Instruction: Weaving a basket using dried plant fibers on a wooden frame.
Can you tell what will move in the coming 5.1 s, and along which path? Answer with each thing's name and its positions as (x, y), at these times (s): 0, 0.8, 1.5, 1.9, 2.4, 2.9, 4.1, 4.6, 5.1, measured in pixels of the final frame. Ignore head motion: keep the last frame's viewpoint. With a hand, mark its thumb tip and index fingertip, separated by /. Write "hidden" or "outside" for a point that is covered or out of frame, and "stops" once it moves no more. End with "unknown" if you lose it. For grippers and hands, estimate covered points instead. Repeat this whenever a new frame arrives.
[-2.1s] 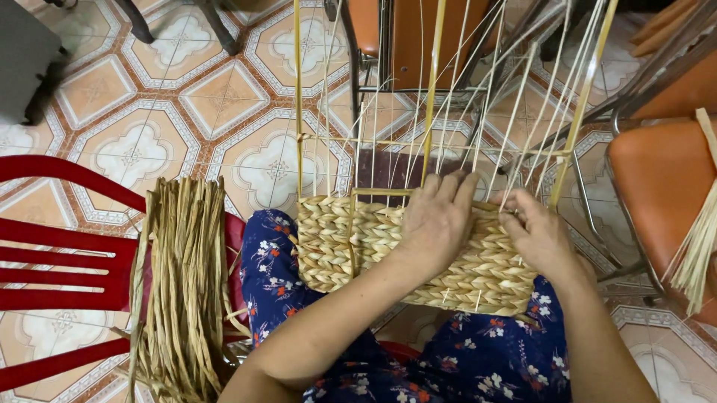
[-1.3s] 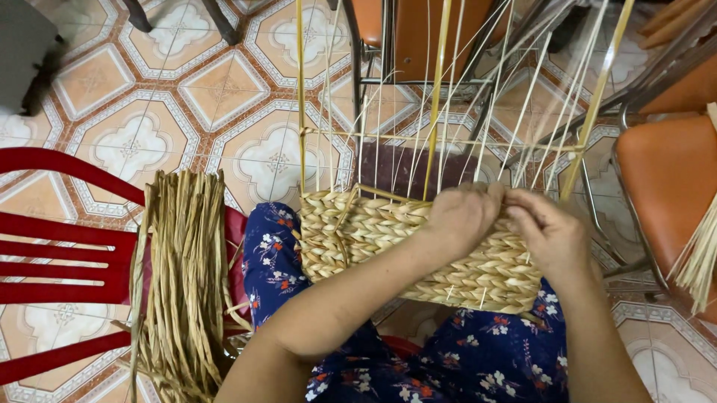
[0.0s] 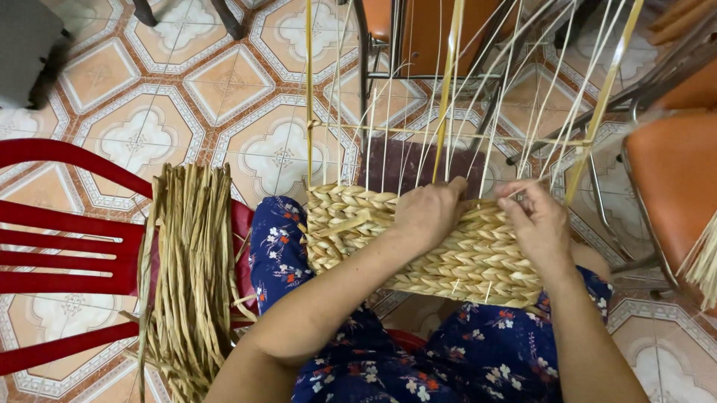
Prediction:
long dried plant fiber strand: hidden hidden hidden hidden hidden hidden (205, 269) (114, 302) (366, 212)
left hand: (467, 201)/(461, 197) outside/(447, 402) (272, 291)/(281, 288) (233, 308)/(243, 307) unknown

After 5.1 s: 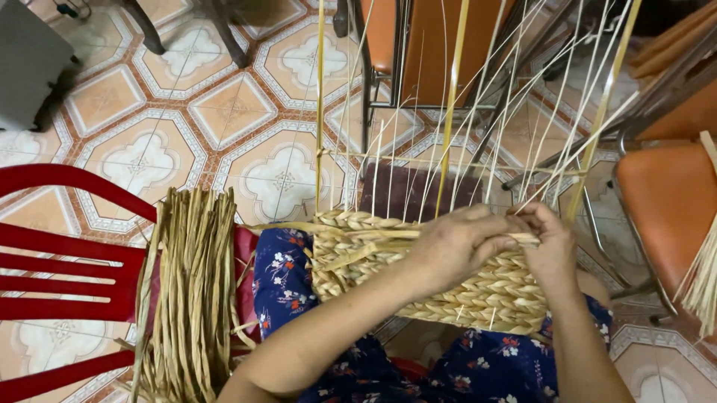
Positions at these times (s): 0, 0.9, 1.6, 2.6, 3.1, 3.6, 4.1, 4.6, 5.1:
long dried plant fiber strand: (375, 234) (382, 234) (368, 241) (362, 244) (341, 238) (349, 242) (356, 253) (356, 262) (343, 264)
left hand: (511, 246)/(517, 231) (496, 234)/(497, 216) (499, 234)/(496, 230) (471, 263)/(474, 237) (482, 226)/(465, 214) (488, 185)/(496, 194) (436, 229)/(437, 206) (440, 251)/(440, 234) (443, 212)/(447, 201)
right hand: (511, 220)/(512, 215) (519, 228)/(514, 223) (521, 248)/(522, 243) (501, 217)/(503, 221) (484, 225)/(482, 228) (494, 221)/(490, 216) (487, 226)/(489, 220) (485, 223)/(491, 216) (486, 236)/(479, 225)

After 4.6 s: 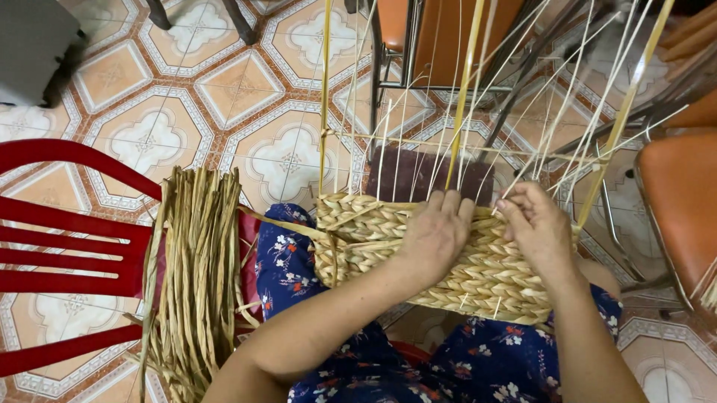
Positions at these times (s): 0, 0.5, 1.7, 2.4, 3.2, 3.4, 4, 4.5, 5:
long dried plant fiber strand: (364, 245) (350, 247) (351, 270) (355, 253) (436, 228) (470, 225) (323, 133) (436, 212) (384, 224)
left hand: (450, 236)/(451, 218) (455, 195)/(459, 184) (485, 217)/(484, 202) (478, 231)/(459, 225) (478, 195)/(485, 199) (483, 193)/(485, 187) (463, 188)/(471, 151) (448, 239)/(431, 203) (438, 194)/(438, 210)
right hand: (498, 207)/(504, 200) (499, 220)/(492, 210) (500, 211)/(491, 206) (512, 207)/(505, 197) (496, 204)/(497, 199) (502, 206)/(497, 198) (479, 209)/(473, 202) (483, 201)/(486, 199) (468, 221)/(464, 210)

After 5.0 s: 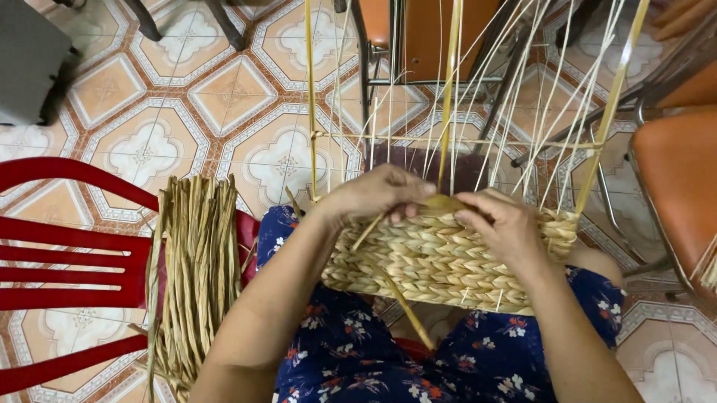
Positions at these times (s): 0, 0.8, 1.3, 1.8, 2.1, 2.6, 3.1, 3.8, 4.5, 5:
long dried plant fiber strand: (375, 222) (471, 207) (350, 198) (351, 199) (355, 162) (387, 130) (402, 114) (486, 148) (352, 201) (336, 197)
left hand: (426, 189)/(428, 206) (452, 181)/(465, 159) (402, 204)/(398, 197) (433, 207)/(426, 198) (447, 204)/(433, 193) (443, 173)/(438, 155) (434, 165)/(438, 153) (397, 200)/(401, 202) (261, 174)/(293, 186) (395, 210)/(387, 195)
right hand: (459, 215)/(455, 204) (479, 190)/(466, 197) (464, 193)/(461, 190) (445, 212)/(447, 196) (443, 192)/(447, 189) (452, 181)/(456, 184) (452, 186)/(453, 178) (459, 189)/(459, 174) (459, 198)/(458, 182) (434, 202)/(431, 185)

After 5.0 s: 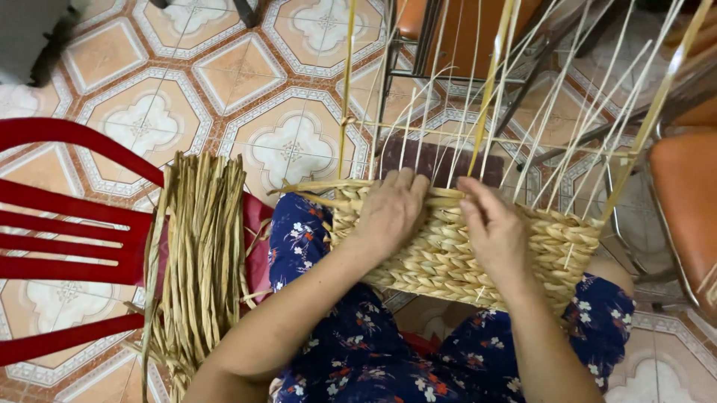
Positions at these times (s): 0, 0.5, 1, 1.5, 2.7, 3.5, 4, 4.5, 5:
long dried plant fiber strand: (364, 186) (399, 147) (389, 106) (374, 163) (392, 212) (315, 218) (362, 171) (392, 91) (323, 209)
left hand: (424, 205)/(418, 189) (447, 196)/(438, 190) (426, 130)/(447, 142) (400, 209)/(415, 183) (400, 127)/(423, 134) (393, 213)/(397, 193) (420, 187)/(408, 183) (399, 148)/(417, 146) (378, 200)/(368, 184)
right hand: (466, 200)/(464, 182) (458, 188)/(458, 184) (464, 187)/(459, 183) (473, 182)/(463, 176) (448, 181)/(443, 176) (456, 176)/(451, 173) (433, 182)/(435, 182) (428, 185)/(425, 183) (431, 177)/(433, 175)

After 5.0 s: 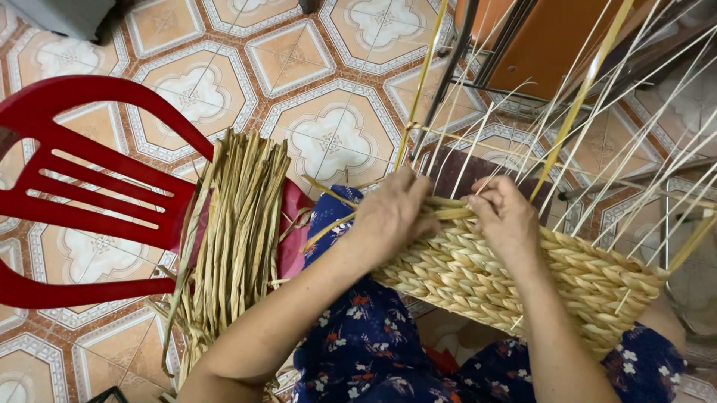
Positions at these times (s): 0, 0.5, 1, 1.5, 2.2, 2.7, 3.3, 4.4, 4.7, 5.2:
woven basket panel on a stick frame: (511, 264) (510, 259) (509, 258) (508, 261) (504, 257) (501, 253) (506, 253) stops
long dried plant fiber strand: (364, 213) (390, 188) (373, 176) (380, 202) (399, 182) (412, 122) (507, 124) (411, 194) (383, 175) (381, 198)
left hand: (424, 212)/(415, 195) (423, 187)/(410, 175) (466, 169)/(464, 173) (413, 198)/(397, 189) (397, 193)/(386, 181) (428, 204)/(424, 191) (448, 172)/(443, 176) (404, 193)/(400, 176) (422, 181)/(409, 173) (402, 131)/(415, 142)
right hand: (479, 196)/(481, 194) (447, 213)/(450, 198) (474, 195)/(471, 189) (455, 195)/(456, 191) (436, 212)/(435, 194) (451, 187)/(451, 182) (464, 184)/(465, 177) (422, 200)/(427, 183) (434, 182)/(437, 181) (439, 182)/(437, 179)

